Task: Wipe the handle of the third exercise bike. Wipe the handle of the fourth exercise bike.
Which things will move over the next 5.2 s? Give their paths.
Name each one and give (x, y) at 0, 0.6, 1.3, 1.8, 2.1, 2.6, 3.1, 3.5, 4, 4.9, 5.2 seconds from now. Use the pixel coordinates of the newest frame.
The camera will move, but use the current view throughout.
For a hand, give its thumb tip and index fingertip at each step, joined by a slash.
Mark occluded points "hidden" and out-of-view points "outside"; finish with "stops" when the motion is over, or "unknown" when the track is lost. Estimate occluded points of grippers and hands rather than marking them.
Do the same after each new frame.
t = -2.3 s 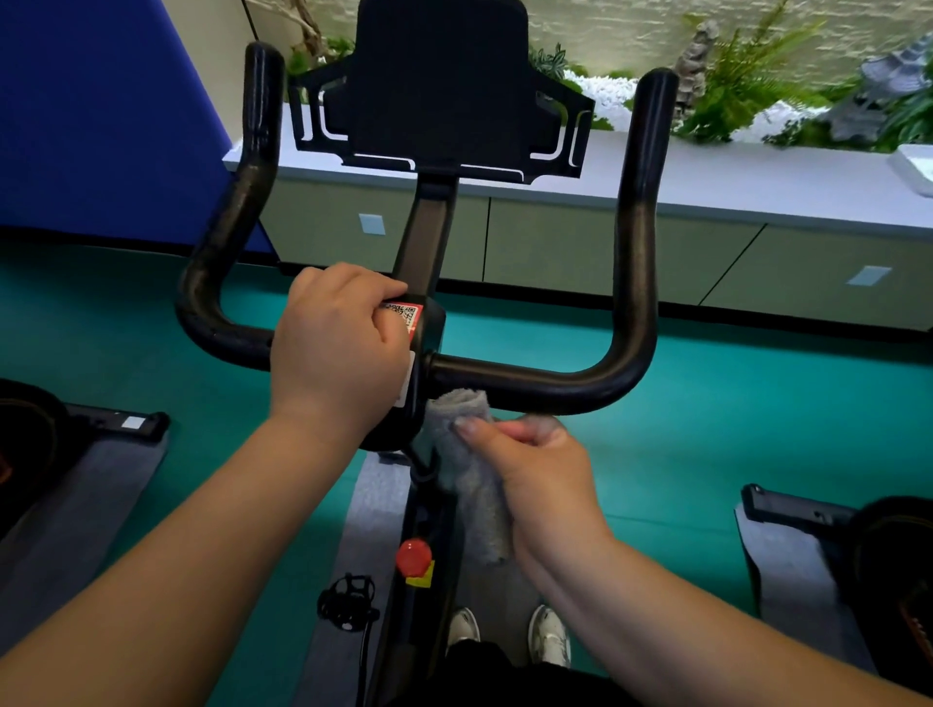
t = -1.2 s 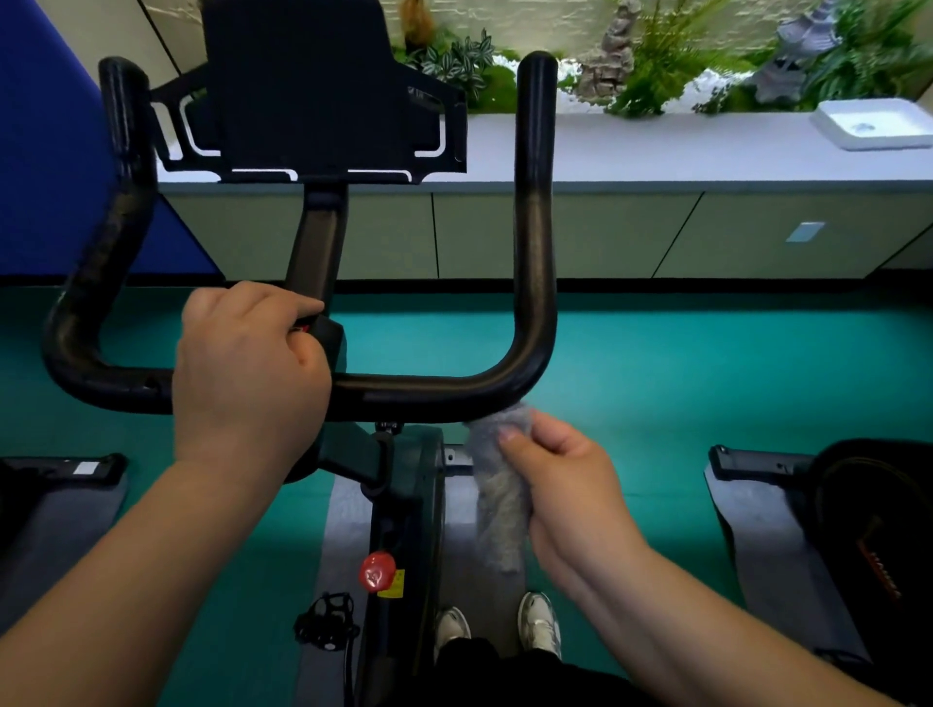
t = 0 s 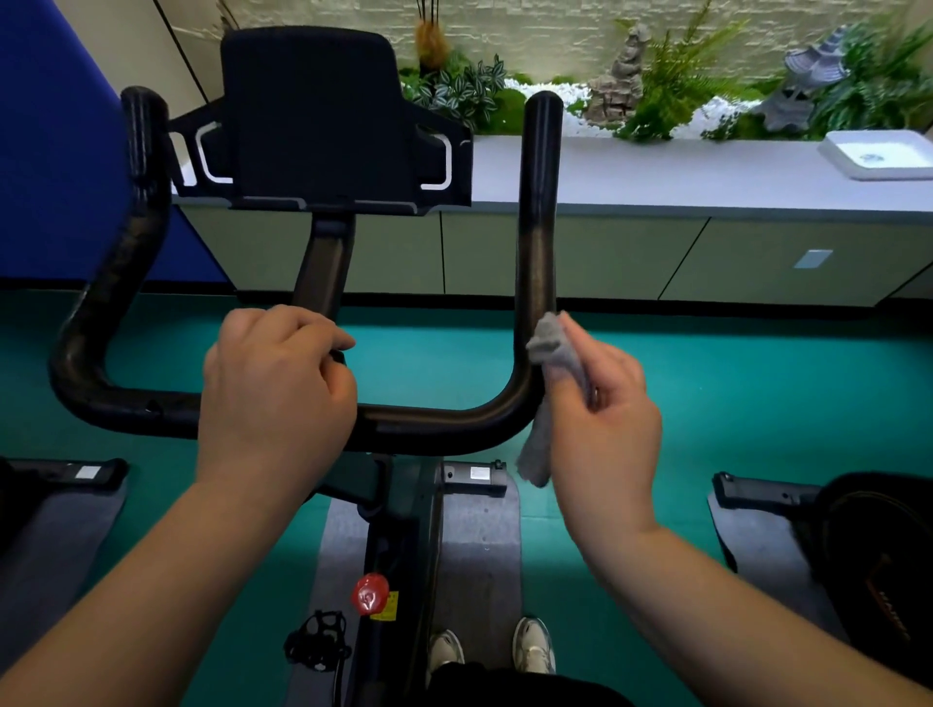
small gray cleaning cloth: (551, 364) (538, 266) (750, 308) (835, 237) (783, 188) (691, 128) (571, 92) (463, 96) (337, 103) (118, 189) (34, 236)
left hand: (320, 361)/(343, 348) (323, 365)/(345, 350) (674, 317)/(678, 283) (700, 288)/(690, 248) (665, 248)/(651, 216) (596, 218)/(581, 200) (537, 164)/(514, 152) (453, 174)/(427, 166) (349, 170)/(322, 169) (182, 245)/(152, 259) (120, 282)/(92, 303)
right hand: (548, 360)/(558, 315) (533, 268)/(518, 238) (746, 312)/(750, 285) (829, 243)/(823, 227) (788, 193)/(772, 184) (694, 128)/(680, 123) (573, 92)/(567, 96) (467, 101)/(465, 104) (340, 105)/(337, 109) (119, 187)/(103, 194) (42, 235)/(21, 246)

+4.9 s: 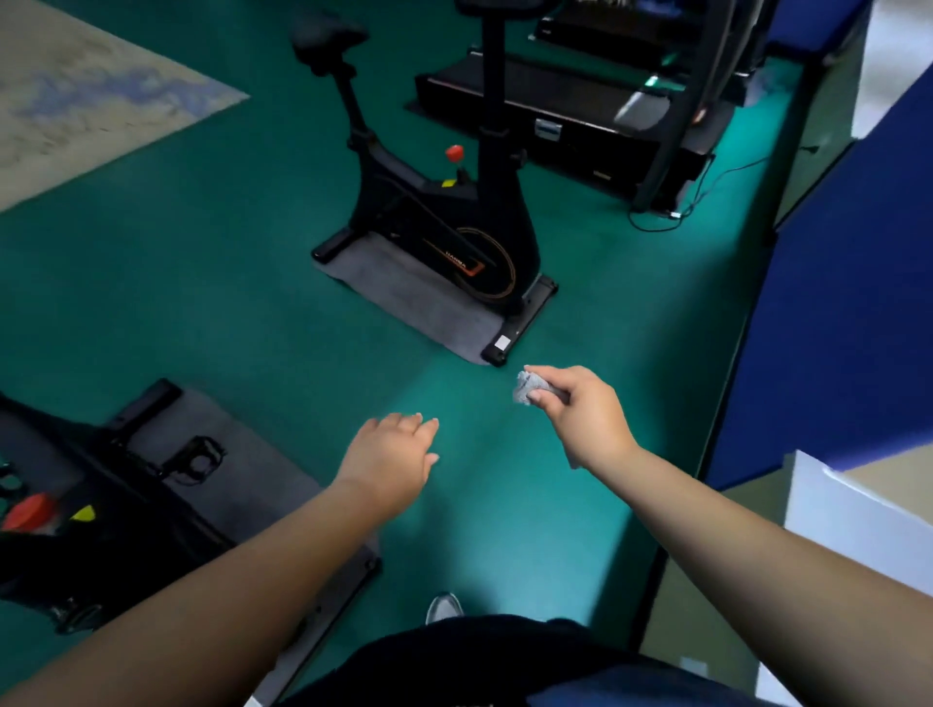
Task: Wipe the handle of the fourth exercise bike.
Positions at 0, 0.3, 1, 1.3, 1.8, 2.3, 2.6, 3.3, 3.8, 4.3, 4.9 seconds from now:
small gray cleaning cloth: (534, 388) (490, 304) (340, 241) (267, 235) (114, 280) outside outside outside outside outside outside
left hand: (435, 446)/(434, 408) (411, 372)/(403, 346) (319, 330)/(291, 322) (252, 328)/(223, 325) (163, 352)/(124, 364) (112, 334)/(71, 367) (27, 286)/outside outside outside outside outside
right hand: (534, 389)/(523, 369) (488, 310)/(476, 294) (345, 242)/(326, 238) (273, 236)/(251, 234) (123, 278)/(95, 286) outside outside outside outside outside outside

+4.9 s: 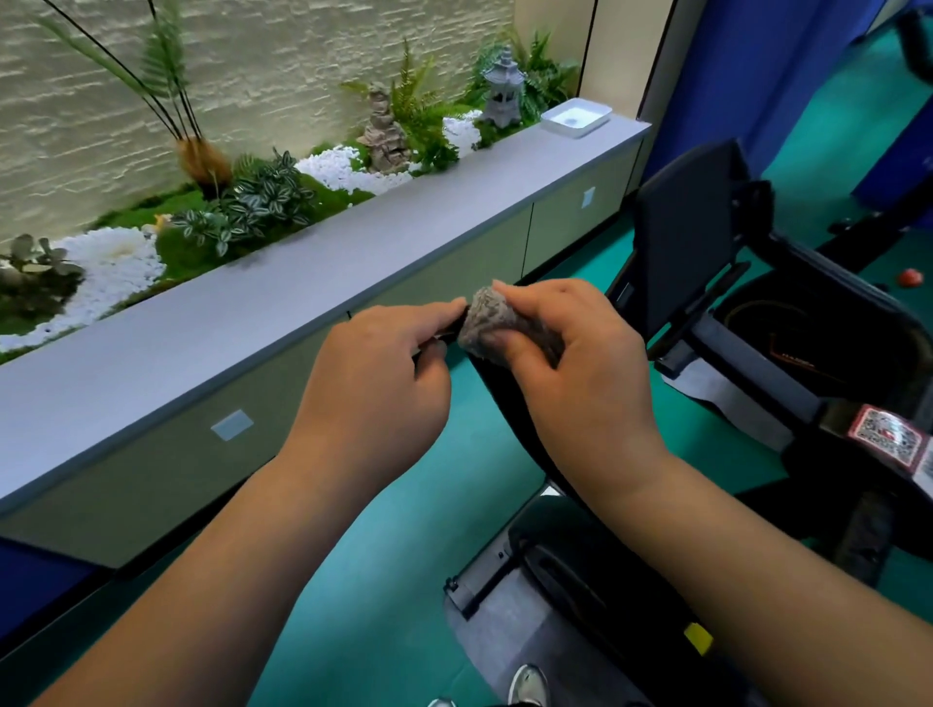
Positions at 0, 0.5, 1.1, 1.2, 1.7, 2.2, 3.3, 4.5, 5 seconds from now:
small gray cleaning cloth: (493, 321) (511, 304) (532, 340) (520, 316) (453, 279) (521, 326) (612, 496) (585, 417) (571, 396)
left hand: (434, 345)/(466, 298) (429, 348)/(464, 300) (426, 350)/(461, 301) (424, 347)/(462, 301) (413, 337)/(455, 315) (433, 341)/(466, 304) (505, 397)/(518, 365) (526, 409)/(545, 394) (521, 406)/(546, 394)
right hand: (492, 327)/(496, 283) (521, 302)/(496, 297) (534, 337)/(511, 348) (521, 314)/(502, 325) (455, 281)/(439, 282) (515, 341)/(498, 310) (608, 502)/(601, 449) (572, 421)/(561, 419) (560, 400)/(548, 416)

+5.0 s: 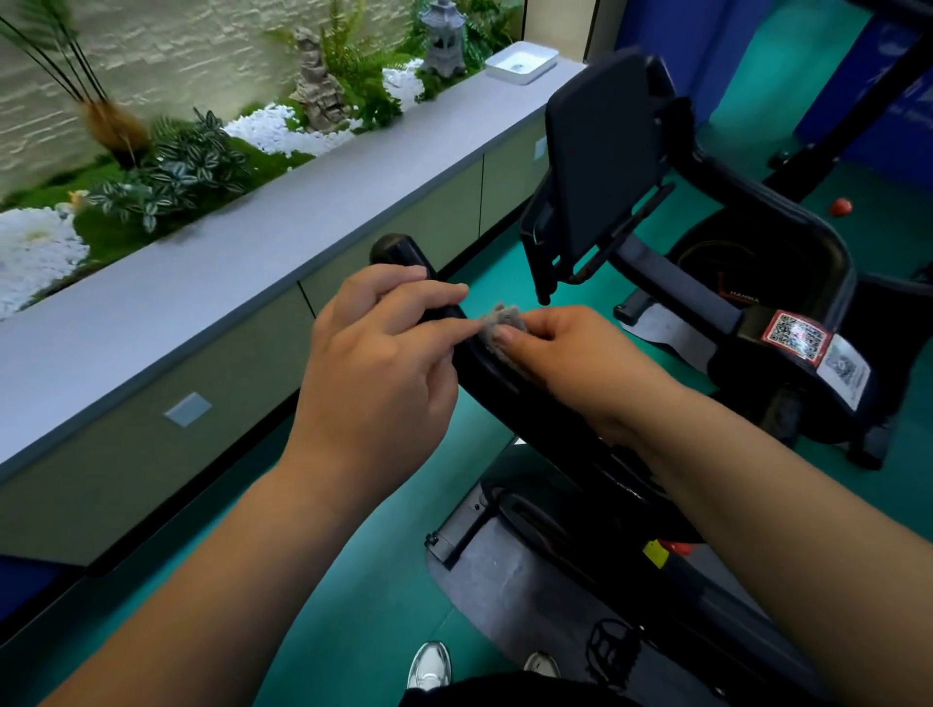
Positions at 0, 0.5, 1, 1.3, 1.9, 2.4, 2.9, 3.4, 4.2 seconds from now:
small gray cleaning cloth: (501, 325) (530, 356) (622, 469) (623, 490) (699, 509) (743, 489) (791, 413) (770, 460) (776, 424)
left hand: (446, 336)/(472, 323) (455, 336)/(471, 322) (556, 414)/(559, 403) (590, 439)/(591, 433) (622, 450)/(629, 443) (643, 445)/(647, 440) (665, 448)/(661, 444) (662, 436)/(664, 434) (787, 393)/(770, 384)
right hand: (490, 330)/(481, 348) (524, 372)/(511, 371) (630, 475)/(594, 435) (641, 489)/(603, 449) (722, 502)/(684, 463) (757, 487)/(743, 450) (779, 417)/(782, 382) (758, 457)/(750, 423) (771, 397)/(776, 367)

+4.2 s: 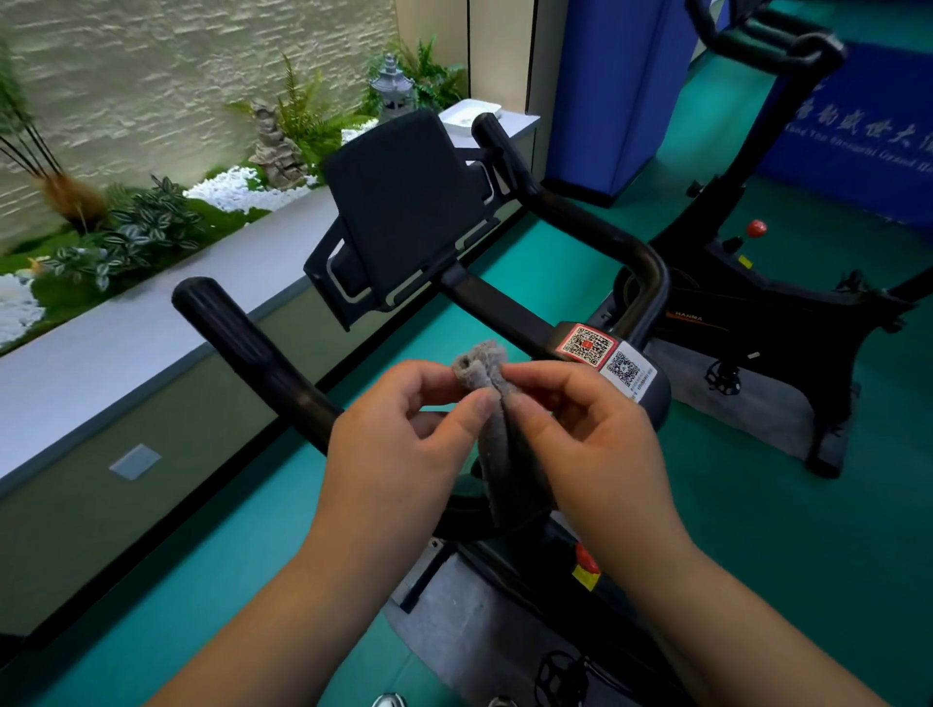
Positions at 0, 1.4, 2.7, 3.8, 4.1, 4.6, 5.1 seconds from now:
small gray cleaning cloth: (499, 423) (542, 413) (491, 463) (515, 466) (493, 462) (504, 460) (466, 482)
left hand: (496, 394)/(484, 388) (551, 430)/(538, 427) (526, 442)/(511, 434) (517, 460)/(507, 443) (516, 440)/(506, 430) (516, 453)/(512, 442) (460, 481)/(466, 473)
right hand: (505, 400)/(502, 373) (595, 390)/(587, 342) (592, 385)/(582, 350) (595, 380)/(581, 347) (595, 380)/(583, 350) (551, 373)/(560, 340) (551, 359)/(557, 338)

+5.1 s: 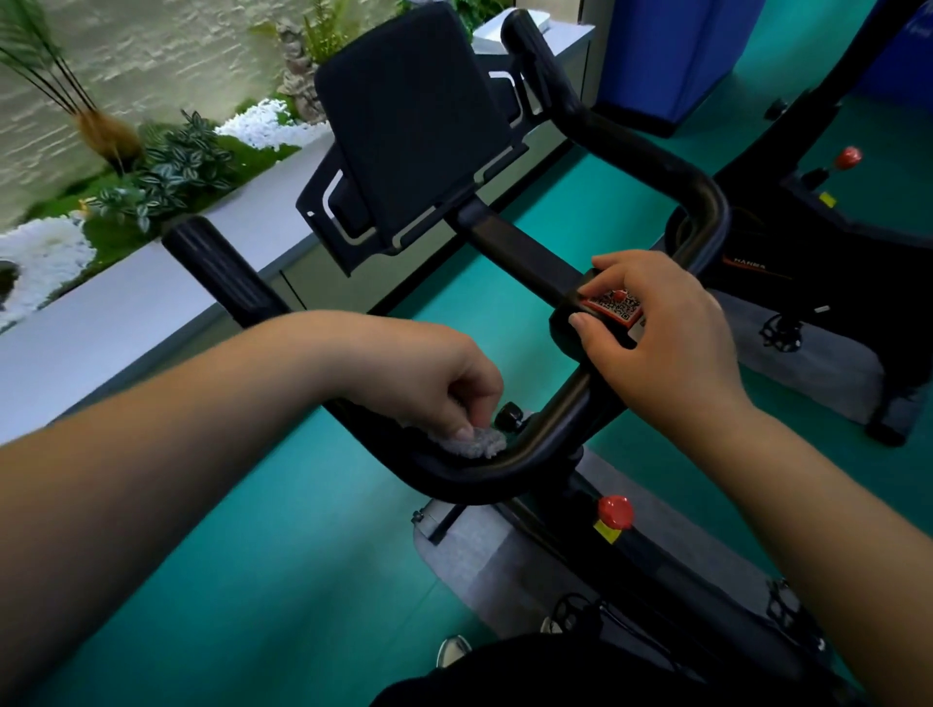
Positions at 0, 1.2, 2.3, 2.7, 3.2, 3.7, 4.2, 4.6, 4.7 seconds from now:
small gray cleaning cloth: (474, 442) (243, 324) (274, 367) (233, 322) (243, 324) (235, 310) (290, 370) (314, 385) (332, 397)
left hand: (468, 440)/(473, 433) (252, 339)/(213, 278) (237, 333)/(242, 316) (193, 288)/(169, 276) (207, 297)/(198, 277) (186, 270)/(191, 255) (245, 334)/(240, 330) (267, 349)/(274, 339) (287, 369)/(294, 354)
right hand: (577, 312)/(585, 288) (375, 350)/(349, 325) (343, 382)/(316, 354) (343, 381)/(313, 354) (347, 381)/(325, 353) (350, 379)/(329, 351) (348, 381)/(327, 359) stops

